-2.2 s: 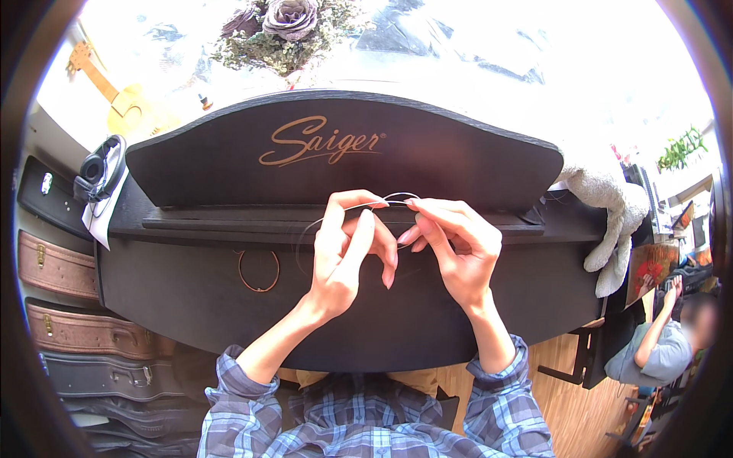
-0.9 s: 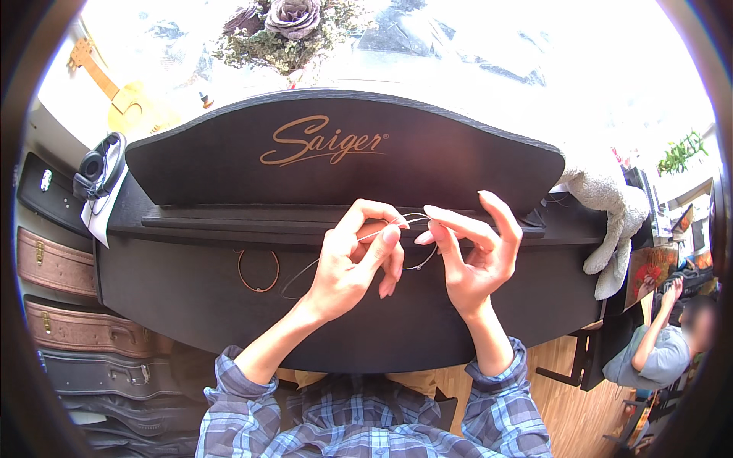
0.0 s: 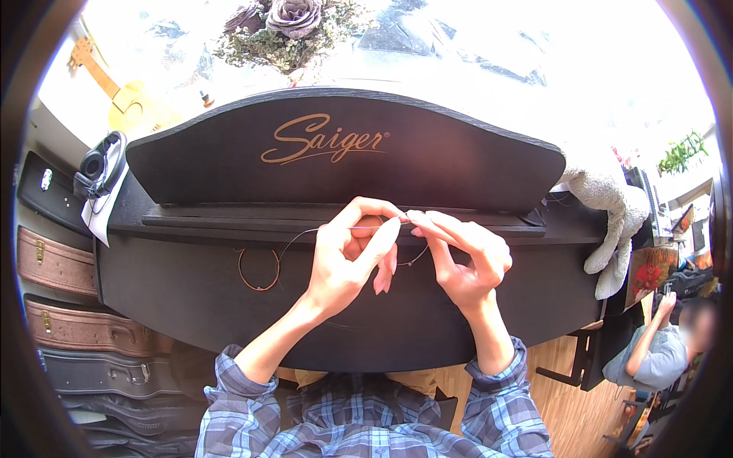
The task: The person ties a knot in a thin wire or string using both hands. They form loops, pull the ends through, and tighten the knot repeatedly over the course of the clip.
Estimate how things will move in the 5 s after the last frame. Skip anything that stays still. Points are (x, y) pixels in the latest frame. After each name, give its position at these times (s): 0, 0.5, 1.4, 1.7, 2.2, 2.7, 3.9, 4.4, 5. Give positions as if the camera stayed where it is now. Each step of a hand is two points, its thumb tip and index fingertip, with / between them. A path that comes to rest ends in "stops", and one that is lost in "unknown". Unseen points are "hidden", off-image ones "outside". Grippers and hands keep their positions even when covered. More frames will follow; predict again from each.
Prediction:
thin silver guitar string: (405, 222) (406, 216) (397, 228) (403, 205) (403, 225) (426, 225) (414, 209) (416, 236) (418, 241)
left hand: (395, 228)/(398, 218) (386, 224)/(386, 216) (392, 227)/(389, 216) (389, 221)/(391, 214) (391, 224)/(402, 223) (393, 232)/(406, 232) (389, 225)/(390, 229) (406, 243)/(403, 243) (404, 238)/(399, 243)
right hand: (428, 228)/(428, 213) (425, 230)/(454, 182) (426, 219)/(428, 178) (442, 209)/(443, 176) (418, 227)/(420, 198) (458, 207)/(471, 198) (453, 212)/(447, 211) (427, 222)/(430, 223) (447, 207)/(445, 186)

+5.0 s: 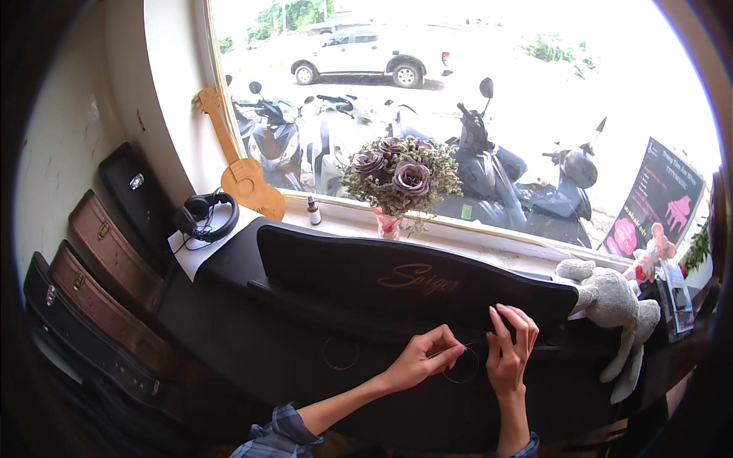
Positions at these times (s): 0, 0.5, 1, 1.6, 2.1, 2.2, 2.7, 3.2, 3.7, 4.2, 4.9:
thin silver guitar string: (467, 350) (466, 328) (465, 383) (446, 359) (460, 349) (467, 346) (472, 347) (480, 336) (463, 320) (474, 331) (474, 346)
left hand: (459, 348)/(454, 351) (460, 347)/(453, 327) (436, 324)/(436, 324) (412, 315)/(419, 304) (444, 344)/(425, 303) (452, 351)/(436, 313) (455, 350)/(453, 332) (454, 341)/(462, 351) (440, 349)/(447, 352) (457, 366)/(460, 360) (444, 346)/(462, 355)
right hand: (490, 330)/(491, 315) (510, 320)/(507, 324) (548, 323)/(542, 311) (466, 360)/(488, 320) (490, 337)/(490, 331) (497, 334)/(495, 326) (506, 327)/(505, 322) (518, 332)/(520, 321) (562, 348)/(579, 342) (462, 362)/(479, 344) (491, 380)/(495, 343)

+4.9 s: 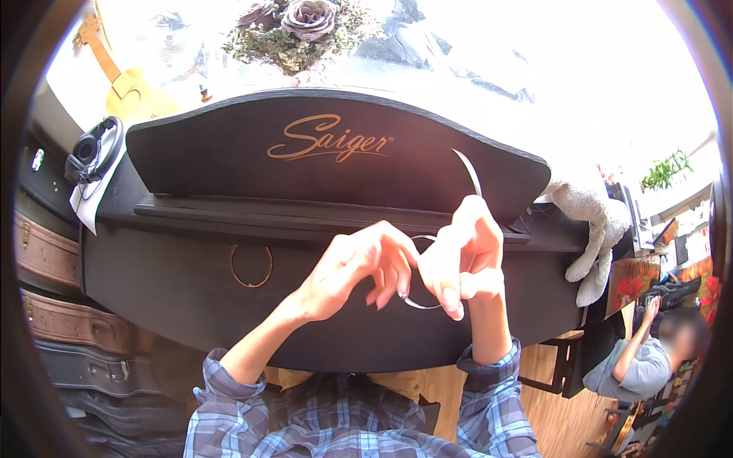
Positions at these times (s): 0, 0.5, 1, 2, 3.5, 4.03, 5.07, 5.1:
thin silver guitar string: (424, 238) (398, 231) (399, 228) (385, 221) (381, 226) (383, 227) (385, 237) (386, 237)
left hand: (378, 241)/(406, 251) (341, 226)/(348, 258) (348, 230)/(354, 253) (350, 227)/(370, 234) (346, 224)/(368, 241) (348, 226)/(372, 241) (371, 242)/(368, 252) (372, 240)/(368, 250)
right hand: (457, 293)/(455, 234) (396, 285)/(405, 226) (390, 280)/(409, 223) (400, 245)/(398, 223) (398, 247)/(395, 228) (401, 248)/(394, 230) (408, 251)/(394, 237) (408, 250)/(395, 234)

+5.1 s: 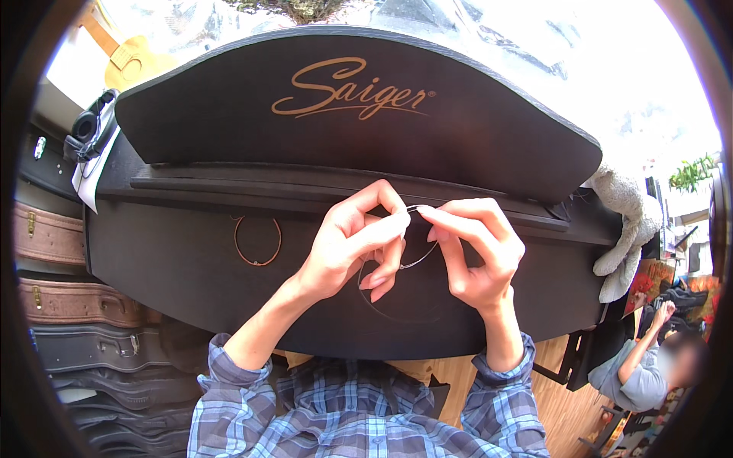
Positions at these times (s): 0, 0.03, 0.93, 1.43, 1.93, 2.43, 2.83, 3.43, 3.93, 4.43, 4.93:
thin silver guitar string: (413, 208) (414, 207) (415, 229) (423, 204) (442, 200) (445, 209) (450, 209) (446, 211) (446, 201) (434, 226) (436, 238)
left hand: (397, 214)/(392, 225) (398, 211)/(392, 223) (408, 222)/(392, 228) (407, 216)/(393, 205) (405, 215)/(407, 217) (411, 223)/(416, 229) (414, 235)/(420, 244) (402, 215)/(396, 231) (386, 199)/(383, 223) (414, 212)/(405, 227) (407, 203)/(395, 186)
right hand: (438, 226)/(426, 210) (439, 224)/(427, 206) (432, 223)/(419, 234) (454, 201)/(443, 209) (520, 192)/(509, 220) (506, 188)/(490, 192) (507, 184)/(491, 192) (531, 189)/(503, 213) (559, 191)/(540, 198) (480, 185)/(501, 163) (568, 187)/(554, 181)

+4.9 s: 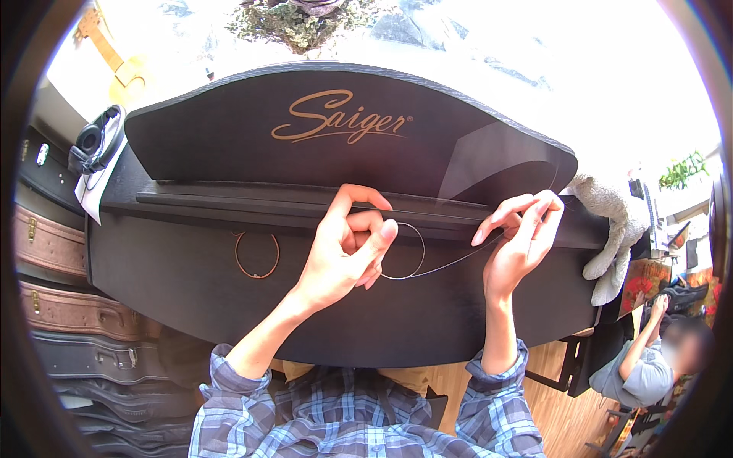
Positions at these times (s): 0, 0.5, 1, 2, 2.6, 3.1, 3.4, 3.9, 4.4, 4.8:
thin silver guitar string: (423, 254) (415, 222) (407, 203) (398, 220) (401, 228) (393, 232) (396, 224) (399, 253) (406, 258) (414, 232)
left hand: (394, 223)/(384, 208) (377, 211)/(372, 202) (373, 209)/(374, 205) (384, 224)/(369, 225) (392, 229)/(377, 229) (396, 231)/(381, 230) (391, 229)/(385, 222) (404, 241)/(404, 223) (405, 247)/(401, 238) (400, 245)/(391, 241)
right hand: (545, 200)/(532, 196) (492, 208)/(482, 199) (419, 230)/(427, 207) (406, 246)/(414, 218) (408, 244)/(420, 208) (410, 241)/(411, 212) (433, 226)/(425, 196) (416, 233)/(411, 210) (421, 239)/(424, 232) (441, 224)/(441, 224)

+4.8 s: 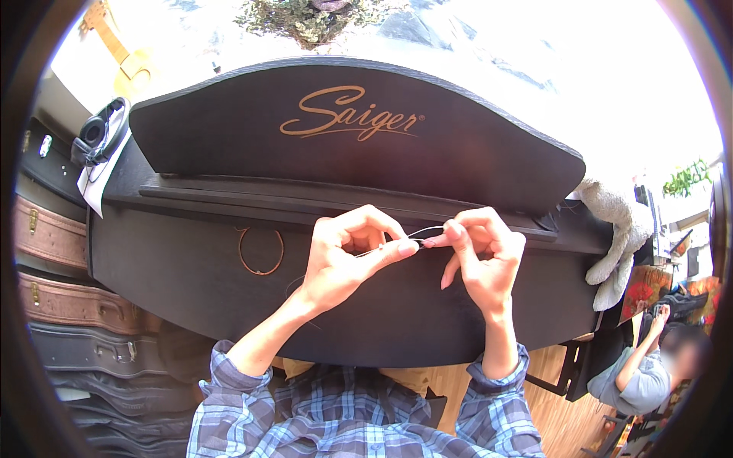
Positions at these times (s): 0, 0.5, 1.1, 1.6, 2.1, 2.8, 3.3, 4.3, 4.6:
thin silver guitar string: (421, 232) (420, 226) (429, 224) (419, 249) (413, 238) (401, 253) (401, 223) (375, 209) (371, 216)
left hand: (408, 245)/(399, 240) (399, 230)/(399, 229) (391, 222)/(396, 232) (409, 232)/(411, 237) (401, 227)/(399, 238) (376, 211)/(384, 224) (346, 201)/(364, 213) (389, 224)/(382, 215) (392, 231)/(384, 218)
right hand: (449, 225)/(449, 225) (454, 225)/(456, 209) (486, 200)/(487, 213) (435, 227)/(438, 222) (469, 209)/(485, 181) (553, 209)/(550, 171) (395, 265)/(414, 235) (404, 248)/(397, 222) (402, 248)/(411, 212)

